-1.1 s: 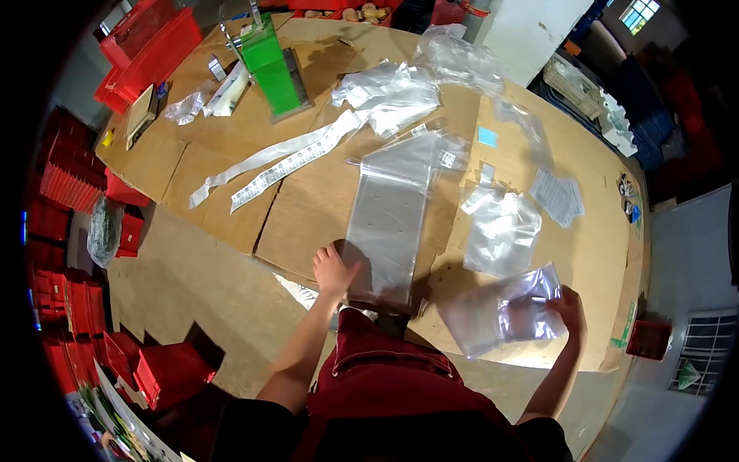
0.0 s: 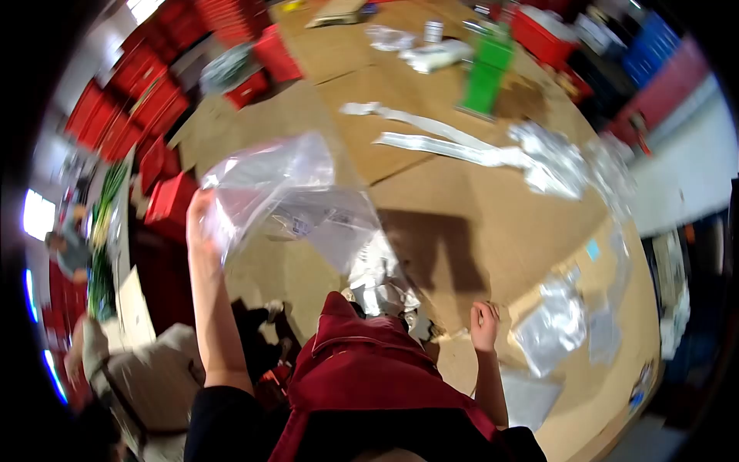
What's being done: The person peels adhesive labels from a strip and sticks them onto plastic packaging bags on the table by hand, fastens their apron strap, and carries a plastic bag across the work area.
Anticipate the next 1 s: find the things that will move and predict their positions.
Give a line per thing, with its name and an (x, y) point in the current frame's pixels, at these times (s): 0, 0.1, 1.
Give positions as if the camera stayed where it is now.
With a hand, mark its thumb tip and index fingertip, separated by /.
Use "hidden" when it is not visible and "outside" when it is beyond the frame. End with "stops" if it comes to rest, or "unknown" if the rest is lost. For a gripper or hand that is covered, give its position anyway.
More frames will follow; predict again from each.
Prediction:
long clear plastic bags: (289, 199) (227, 221) (157, 173)
left hand: (207, 194)/(221, 187) (179, 203)/(186, 199) (152, 187)/(155, 183)
right hand: (476, 310)/(477, 306) (451, 300)/(451, 296) (352, 231)/(373, 206)

